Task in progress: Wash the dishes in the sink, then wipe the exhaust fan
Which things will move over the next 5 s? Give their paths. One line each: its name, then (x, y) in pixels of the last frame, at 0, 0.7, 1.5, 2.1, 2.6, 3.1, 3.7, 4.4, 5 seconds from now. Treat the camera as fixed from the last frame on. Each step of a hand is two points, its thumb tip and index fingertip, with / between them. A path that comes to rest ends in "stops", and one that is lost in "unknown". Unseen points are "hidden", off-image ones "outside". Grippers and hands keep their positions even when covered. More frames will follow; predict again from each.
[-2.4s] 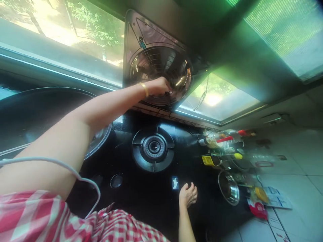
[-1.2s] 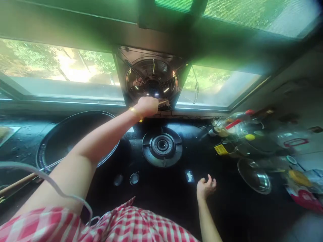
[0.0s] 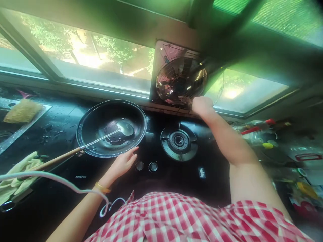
wooden chopstick: (190, 103) (176, 103) (169, 96) (161, 89) (171, 85) (166, 88) (167, 95) (169, 91) (173, 83)
left hand: (136, 155)/(138, 148) (135, 161)/(137, 156) (136, 163)/(139, 157) (115, 169)/(121, 162) (123, 156)/(127, 152) (121, 161)/(125, 156) (125, 159)/(128, 154) (122, 160)/(124, 156) (127, 161)/(128, 157)
right hand: (196, 104)/(196, 105) (182, 107)/(180, 107) (173, 100)/(173, 98) (158, 86)/(162, 87) (173, 90)/(173, 91) (163, 94)/(166, 93) (170, 98)/(169, 98) (170, 95)/(168, 95) (179, 90)/(177, 89)

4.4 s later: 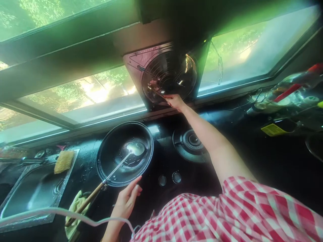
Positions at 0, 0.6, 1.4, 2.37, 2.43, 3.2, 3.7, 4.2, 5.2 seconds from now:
wooden chopstick: (160, 95) (161, 84) (171, 104) (174, 101) (174, 101) (177, 98) (184, 106) (179, 105) (187, 111)
left hand: (139, 185)/(142, 177) (145, 184)/(147, 177) (148, 190)/(151, 181) (146, 192)/(149, 185) (147, 191)/(149, 185) (145, 191)/(149, 184) (148, 189)/(152, 182) (151, 187)/(154, 180) (157, 181)/(160, 174)
right hand: (163, 98)/(162, 98) (169, 88)/(169, 88) (180, 108)/(178, 109) unknown

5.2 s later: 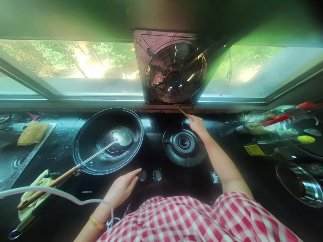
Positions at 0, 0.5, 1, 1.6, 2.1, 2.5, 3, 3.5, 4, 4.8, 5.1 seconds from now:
wooden chopstick: (184, 114) (177, 110) (177, 119) (180, 114) (191, 123) outside outside (212, 233) outside outside outside
crumpled white paper towel: hidden hidden (162, 104) (158, 137) (157, 136) (162, 154) (186, 205) outside outside outside outside
left hand: (137, 177)/(142, 170) (161, 110)/(157, 103) (163, 102)/(161, 106) (155, 146)/(151, 147) (157, 145)/(157, 142) (163, 162)/(162, 161) (185, 210)/(181, 203) outside outside outside/(125, 231) outside
right hand: (188, 117)/(185, 114) (181, 111)/(177, 108) (188, 124)/(183, 122) (183, 118)/(185, 115) (205, 131)/(203, 129) outside outside outside/(206, 241) outside outside outside

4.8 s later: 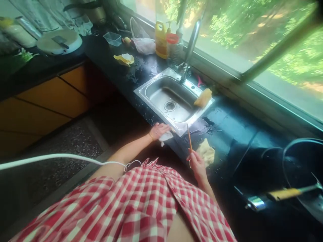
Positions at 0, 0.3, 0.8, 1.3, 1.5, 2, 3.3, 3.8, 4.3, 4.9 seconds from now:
wooden chopstick: (190, 140) (188, 134) (194, 138) (202, 156) (205, 165) (209, 170) (209, 175) (212, 174) (208, 169) (204, 162)
crumpled white paper towel: (166, 137) (130, 122) (141, 97) (168, 135) (172, 138) (163, 105) (181, 129) (204, 141) (179, 117) (168, 107)
left hand: (165, 131)/(170, 130) (126, 117)/(132, 115) (139, 92)/(139, 90) (169, 133)/(170, 133) (172, 138)/(172, 137) (161, 104)/(162, 102) (181, 129)/(180, 129) (200, 140)/(198, 139) (179, 117)/(179, 115) (166, 109)/(167, 106)
right hand: (191, 152)/(187, 150) (188, 149)/(186, 146) (191, 150)/(187, 147) (198, 168)/(195, 165) (201, 175)/(198, 172) (205, 180)/(201, 177) (205, 186)/(201, 182) (207, 185)/(204, 181) (205, 180)/(201, 177) (202, 174)/(198, 170)

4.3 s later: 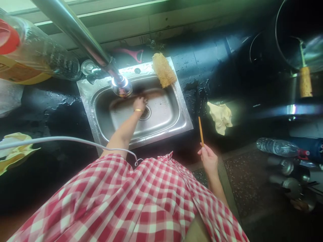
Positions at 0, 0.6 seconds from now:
wooden chopstick: (201, 132) (193, 129)
crumpled white paper towel: (145, 101) (124, 103)
left hand: (144, 102)/(144, 99) (122, 106)/(122, 101)
right hand: (202, 147)/(200, 143) (195, 144)/(193, 140)

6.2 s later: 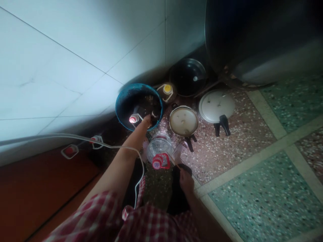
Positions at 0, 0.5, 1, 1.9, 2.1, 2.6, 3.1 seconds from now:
wooden chopstick: (175, 163) (176, 163) (166, 183) outside outside outside outside
round metal sink strainer: (154, 116) (148, 116) (141, 116) hidden hidden outside outside
right hand: (181, 172)/(179, 170) (181, 172)/(179, 170) (181, 171)/(178, 169) outside outside outside outside

